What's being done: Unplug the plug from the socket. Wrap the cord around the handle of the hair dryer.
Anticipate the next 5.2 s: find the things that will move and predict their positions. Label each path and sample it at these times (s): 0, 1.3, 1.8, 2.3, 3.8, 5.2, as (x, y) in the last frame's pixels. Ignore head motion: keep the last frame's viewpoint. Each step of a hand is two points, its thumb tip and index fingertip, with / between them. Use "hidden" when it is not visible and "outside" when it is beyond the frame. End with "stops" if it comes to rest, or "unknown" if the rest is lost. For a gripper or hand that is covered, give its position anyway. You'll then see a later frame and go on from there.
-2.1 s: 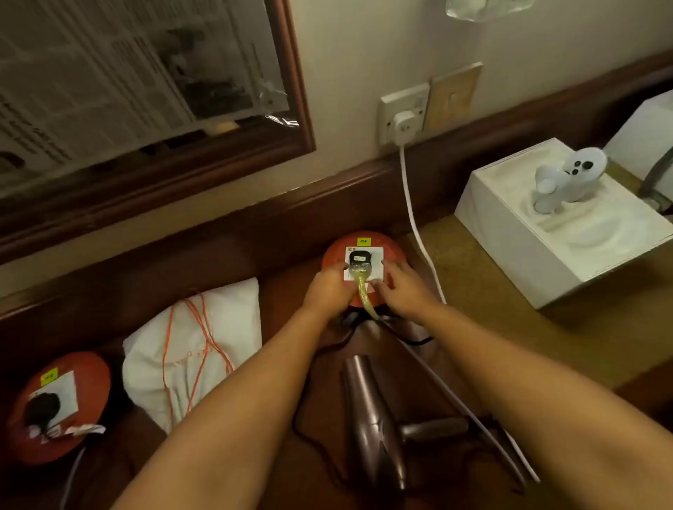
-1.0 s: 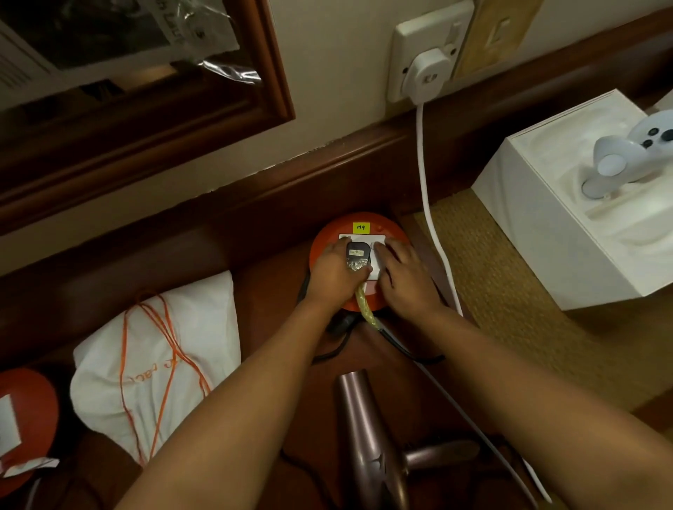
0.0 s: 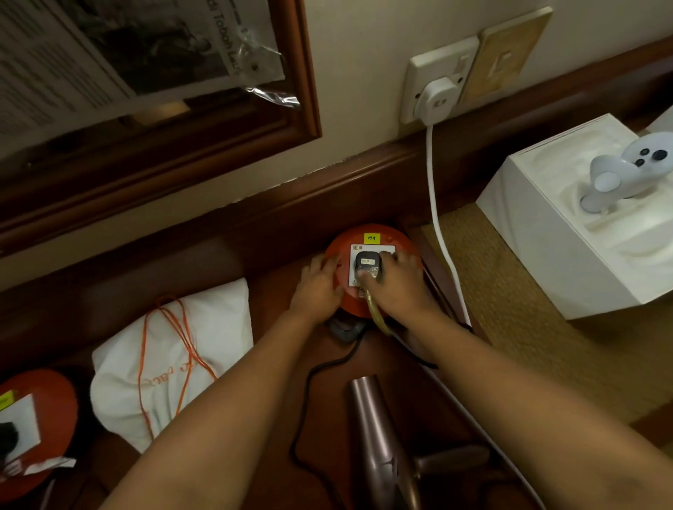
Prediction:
mauve hair dryer: (389, 465) (389, 465) (389, 465) (388, 459) outside hidden
black plug with yellow tag: (368, 264) (377, 256) (404, 315) (408, 386) hidden outside
black power cord: (301, 426) (301, 426) (301, 426) (301, 426) outside outside
left hand: (343, 285)/(336, 253) (346, 290)/(337, 246) (359, 355)/(341, 321) (402, 460)/(355, 416) outside unknown
right hand: (362, 271)/(381, 254) (364, 268)/(381, 251) (388, 325)/(401, 305) (426, 409)/(422, 387) outside unknown

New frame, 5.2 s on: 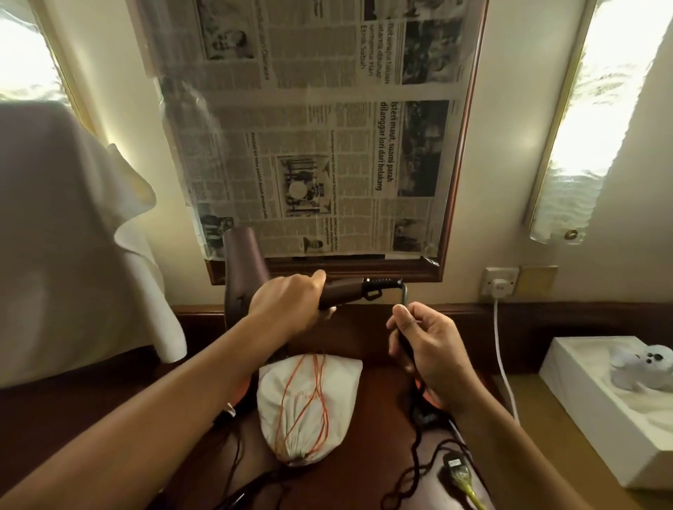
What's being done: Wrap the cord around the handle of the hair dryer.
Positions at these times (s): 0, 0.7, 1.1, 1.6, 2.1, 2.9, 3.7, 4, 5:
mauve hair dryer: (252, 297) (234, 283) (226, 286) (229, 286) (229, 280) (227, 279) (220, 290) (219, 294) (225, 308)
black power cord: (405, 336) (399, 306) (391, 301) (399, 274) (392, 291) (385, 304) (388, 271) (386, 278) (376, 316)
left hand: (335, 298)/(325, 276) (315, 301)/(316, 281) (308, 302)/(313, 280) (310, 304)/(312, 279) (310, 296)/(308, 275) (309, 309)/(308, 293) (298, 314)/(308, 296) (296, 312)/(304, 294) (306, 321)/(304, 304)
right hand: (399, 307)/(388, 324) (354, 314)/(345, 323) (366, 291)/(359, 289) (376, 270)/(370, 274) (383, 301)/(372, 297) (371, 313)/(370, 342) (382, 267)/(378, 264) (374, 274)/(370, 271) (369, 331)/(361, 301)

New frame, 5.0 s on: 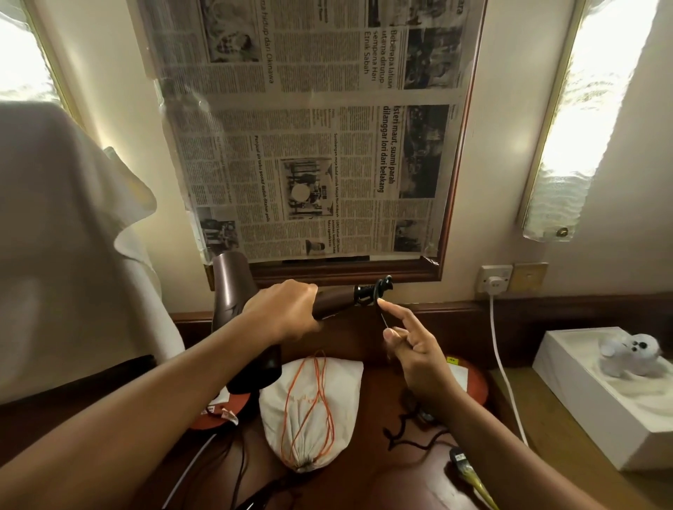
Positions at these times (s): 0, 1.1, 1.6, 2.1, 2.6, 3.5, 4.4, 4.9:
mauve hair dryer: (242, 311) (238, 277) (232, 277) (234, 284) (236, 291) (240, 291) (235, 297) (234, 290)
black power cord: (383, 315) (399, 281) (383, 255) (384, 271) (373, 296) (377, 307) (380, 276) (382, 280)
left hand: (322, 322)/(318, 305) (324, 303)/(326, 279) (312, 287)/(317, 267) (307, 294)/(313, 278) (316, 301)/(314, 283) (326, 311)/(325, 292) (317, 320)/(322, 305) (314, 304)/(315, 287)
right hand: (387, 329)/(378, 299) (393, 287)/(386, 287) (386, 248)/(383, 247) (381, 267)/(377, 268) (371, 313)/(363, 312) (372, 318)/(372, 352) (383, 267)/(381, 270) (394, 279)/(380, 289)

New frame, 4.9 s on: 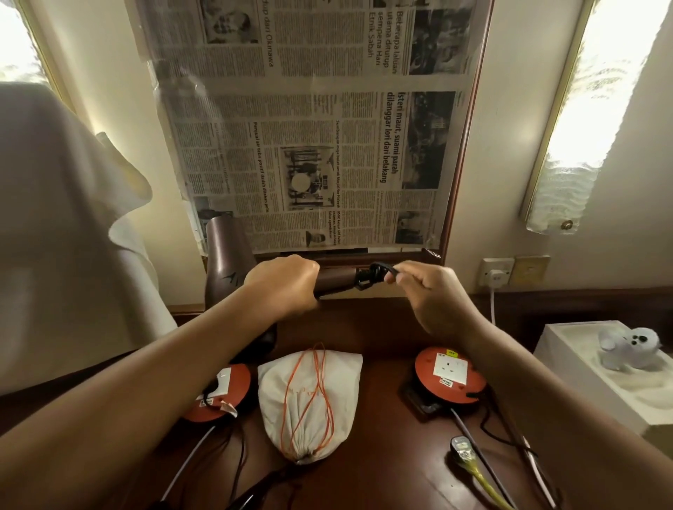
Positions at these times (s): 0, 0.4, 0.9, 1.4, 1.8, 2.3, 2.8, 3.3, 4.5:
mauve hair dryer: (233, 282) (237, 281) (242, 284) (249, 288) (256, 298) (240, 287) (244, 296) (244, 293) (242, 304)
black power cord: (387, 271) (381, 292) (373, 296) (374, 300) (396, 294) (381, 283) (386, 279) (385, 290) (378, 303)
left hand: (316, 296)/(317, 279) (320, 298)/(318, 280) (326, 298)/(321, 282) (333, 303)/(330, 287) (336, 319)/(337, 300) (324, 320)/(329, 299) (323, 313)/(327, 295) (322, 309)/(320, 290) (320, 321)/(322, 303)
right hand: (399, 271)/(384, 281) (375, 310)/(367, 320) (372, 315)/(349, 304) (368, 322)/(350, 332) (365, 308)/(361, 321) (386, 268)/(379, 267) (386, 268)/(383, 271) (393, 305)/(374, 295) (370, 316)/(363, 339)

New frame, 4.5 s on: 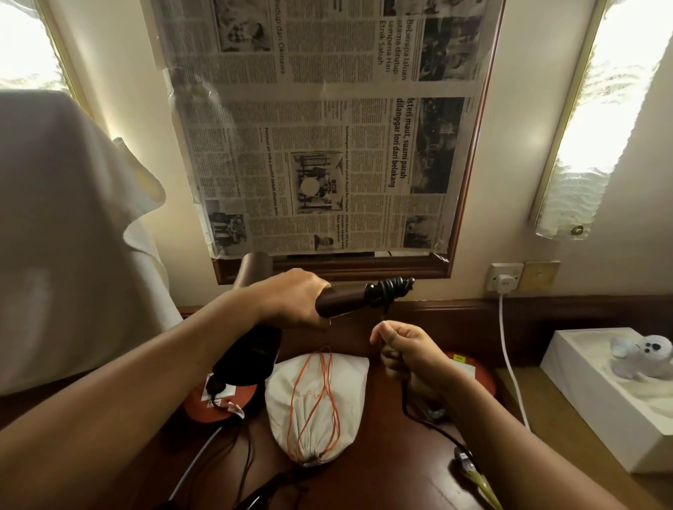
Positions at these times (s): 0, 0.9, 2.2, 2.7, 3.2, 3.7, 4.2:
mauve hair dryer: (252, 307) (247, 297) (249, 288) (249, 304) (246, 300) (245, 302) (244, 292)
black power cord: (387, 307) (377, 293) (380, 300) (387, 303) (384, 287) (385, 299) (379, 299)
left hand: (329, 324)/(331, 307) (325, 322)/(328, 308) (329, 305)/(328, 288) (333, 322)/(332, 309) (334, 336)/(336, 316) (329, 323)/(327, 305) (330, 310)/(324, 290)
right hand: (379, 320)/(372, 343) (377, 285)/(374, 285) (382, 321)/(376, 351) (376, 317)/(374, 339) (385, 280)/(386, 274) (380, 281)/(380, 285) (381, 321)/(367, 310)

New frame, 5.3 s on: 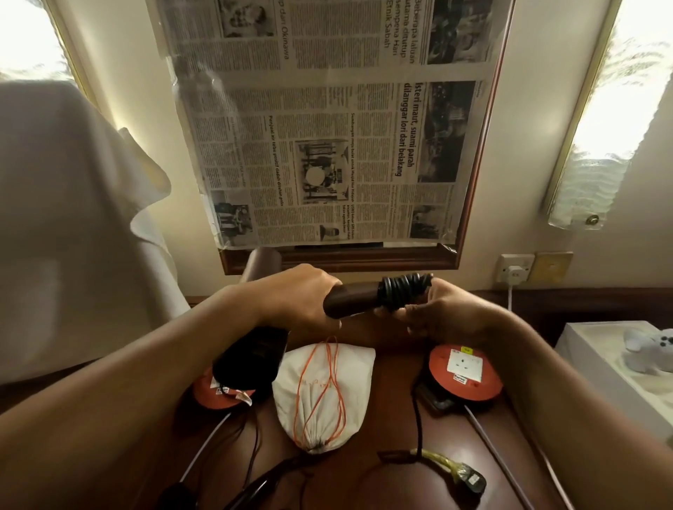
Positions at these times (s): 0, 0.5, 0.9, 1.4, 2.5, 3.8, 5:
mauve hair dryer: (258, 305) (266, 312) (283, 335) (303, 355) (307, 340) (297, 326) (285, 337)
black power cord: (402, 290) (412, 335) (406, 348) (414, 363) hidden (404, 331) (387, 354)
left hand: (343, 326)/(343, 310) (349, 348)/(352, 329) (360, 368)/(356, 345) (304, 346)/(290, 335) (314, 339)/(301, 322) (299, 323)/(290, 312) (283, 324)/(278, 328)
right hand: (396, 319)/(383, 308) (367, 310)/(379, 337) (374, 363)/(388, 350) (381, 376)/(394, 365) (390, 362)/(404, 339) (398, 339)/(399, 329) (389, 376)/(378, 396)

